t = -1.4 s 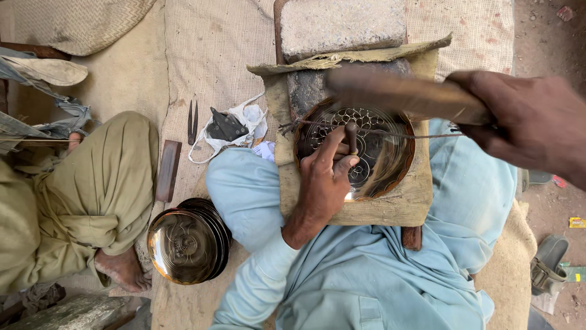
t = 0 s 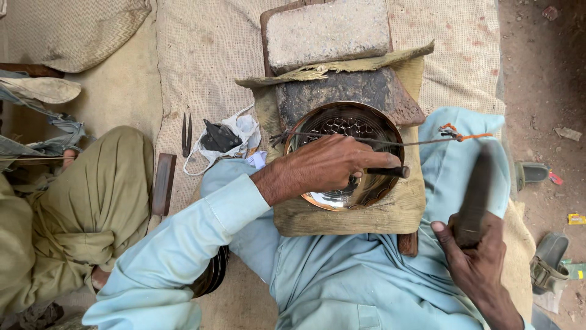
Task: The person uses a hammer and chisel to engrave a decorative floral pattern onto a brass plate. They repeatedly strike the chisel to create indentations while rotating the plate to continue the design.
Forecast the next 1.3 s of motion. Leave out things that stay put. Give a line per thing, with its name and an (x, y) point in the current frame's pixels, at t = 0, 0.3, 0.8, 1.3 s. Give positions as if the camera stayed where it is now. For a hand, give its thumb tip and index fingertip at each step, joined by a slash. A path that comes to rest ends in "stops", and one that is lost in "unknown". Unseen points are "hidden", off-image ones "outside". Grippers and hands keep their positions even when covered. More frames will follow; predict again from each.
wooden mallet bar: (475, 197) (430, 160) (373, 120) (398, 106)
small metal chisel: (386, 171) (367, 152) (327, 150) (357, 143)
left hand: (356, 169)/(402, 157) (355, 164)/(382, 135) (341, 161)/(326, 145) (355, 160)/(353, 125)
right hand: (432, 227)/(464, 207) (446, 195)/(474, 161) (451, 134)/(428, 97) (452, 134)/(442, 91)

